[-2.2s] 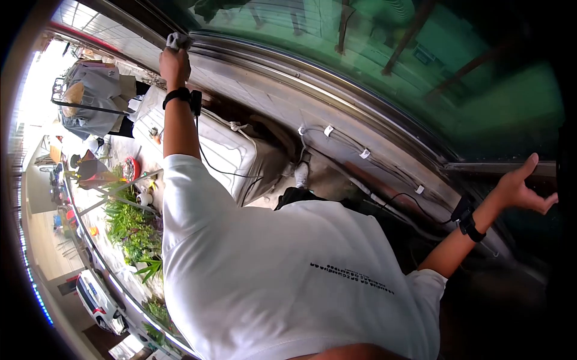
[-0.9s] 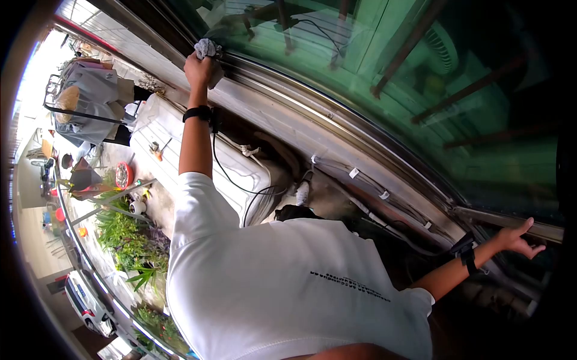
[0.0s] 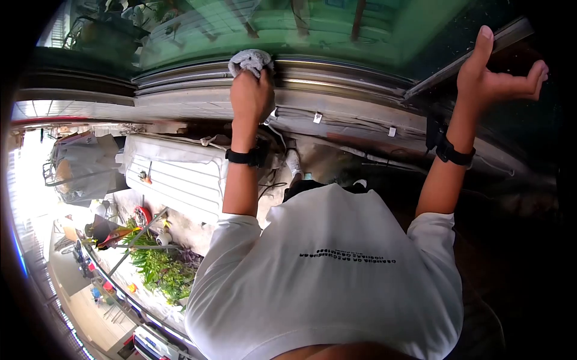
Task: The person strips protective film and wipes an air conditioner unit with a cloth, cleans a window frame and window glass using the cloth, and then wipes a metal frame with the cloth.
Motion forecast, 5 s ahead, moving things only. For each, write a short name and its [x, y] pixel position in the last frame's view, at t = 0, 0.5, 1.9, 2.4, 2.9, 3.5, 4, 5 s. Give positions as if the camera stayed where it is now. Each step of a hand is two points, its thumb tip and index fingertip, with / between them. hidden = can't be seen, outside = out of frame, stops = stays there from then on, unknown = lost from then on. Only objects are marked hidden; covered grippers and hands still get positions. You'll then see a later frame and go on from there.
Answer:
gray cleaning cloth: [251, 65] [373, 82] hidden hidden outside [466, 123] [552, 112] hidden
left hand: [264, 71]/[253, 81] [376, 100]/[368, 75] unknown

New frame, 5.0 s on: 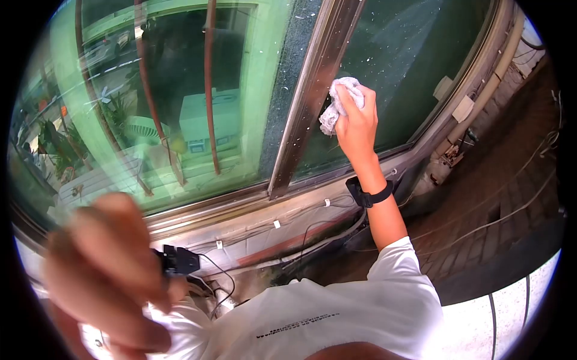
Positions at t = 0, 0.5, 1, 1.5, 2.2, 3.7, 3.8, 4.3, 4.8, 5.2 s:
gray cleaning cloth: [341, 104] [352, 110] [351, 114] [357, 115] [383, 92] [379, 89] [397, 85] [342, 98] [405, 78] [345, 86]
right hand: [348, 111]/[337, 87] [361, 108]/[353, 84] [357, 96]/[362, 79] [368, 93]/[368, 76] [398, 71]/[400, 56] [389, 76]/[389, 58] [410, 67]/[412, 55] [347, 94]/[343, 71] [416, 59]/[421, 50] [352, 84]/[346, 54]

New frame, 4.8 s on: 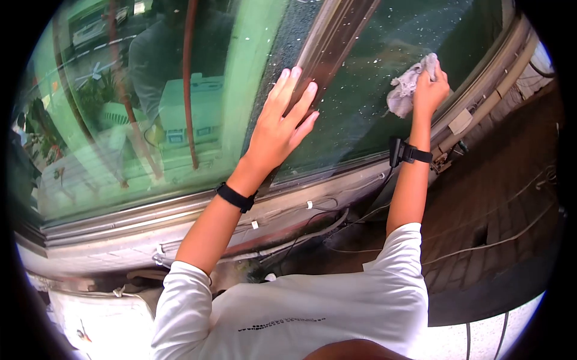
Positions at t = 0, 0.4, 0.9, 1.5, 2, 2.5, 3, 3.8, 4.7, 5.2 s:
gray cleaning cloth: [410, 85] [345, 89] [417, 95] [345, 103] [393, 123] [330, 143] [271, 199] [126, 340] [152, 345] [147, 346]
left hand: [313, 116]/[317, 85] [315, 117]/[315, 86] [311, 117]/[312, 89] [301, 112]/[312, 87] [301, 111]/[311, 87] [260, 176]/[270, 153] [191, 274]/[177, 247] [133, 345]/[119, 338] [153, 331]/[151, 341] [154, 339]/[146, 343]
right hand: [426, 68]/[433, 58] [354, 88]/[352, 53] [432, 82]/[436, 67] [352, 103]/[347, 82] [402, 117]/[412, 105] [339, 137]/[344, 119] [274, 187]/[281, 172] [123, 312]/[118, 311] [154, 323]/[141, 327] [156, 334]/[144, 330]

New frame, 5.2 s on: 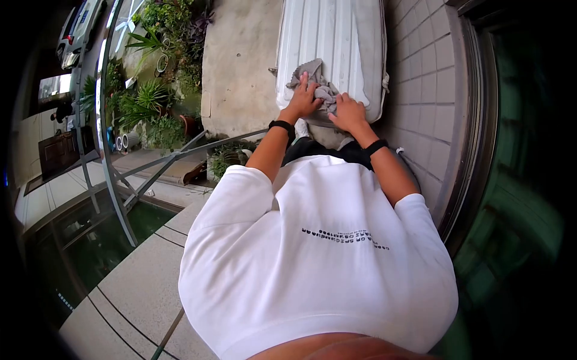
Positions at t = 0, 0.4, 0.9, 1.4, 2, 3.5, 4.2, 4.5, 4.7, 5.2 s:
gray cleaning cloth: [314, 85] [302, 72] [286, 87] [290, 58] [283, 92] [290, 97] [305, 91] [321, 49] [325, 64] [322, 104]
left hand: [321, 100]/[317, 83] [301, 92]/[307, 70] [282, 114]/[293, 93] [297, 83]/[305, 60] [273, 111]/[284, 95] [93, 178]/[101, 179] [95, 175]/[102, 175] stops
right hand: [332, 116]/[339, 98] [304, 93]/[308, 73] [294, 112]/[300, 102] [287, 83]/[295, 61] [288, 103]/[286, 88] [296, 107]/[287, 100] [308, 104]/[302, 90] [327, 63]/[321, 51] [325, 76]/[317, 66] [324, 113]/[320, 106]

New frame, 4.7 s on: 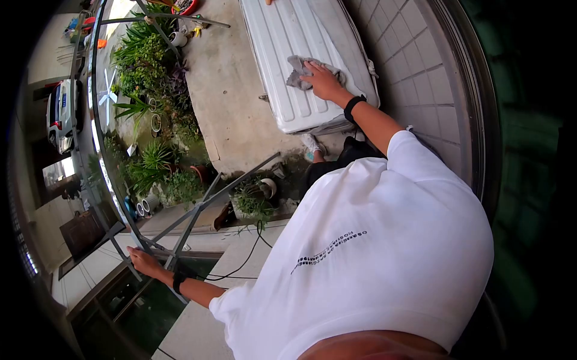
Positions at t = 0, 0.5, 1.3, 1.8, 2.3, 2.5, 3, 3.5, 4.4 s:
gray cleaning cloth: [308, 74] [321, 113] [287, 58] [194, 115] [117, 230] [133, 254] [130, 227] [95, 96] [104, 219]
left hand: [128, 247]/[136, 248] [128, 246]/[136, 249] [130, 245]/[138, 247] [138, 237]/[135, 242] [135, 247]/[117, 257] [138, 255]/[119, 260] [133, 251]/[129, 249] [132, 248]/[134, 245] [106, 186]/[82, 218]
right hand: [313, 86]/[302, 79] [326, 121]/[320, 116] [292, 64]/[287, 57] [187, 109]/[181, 105] [121, 223]/[107, 226] [138, 251]/[122, 256] [128, 207]/[117, 218] [90, 88]/[82, 93] [101, 212]/[99, 216]

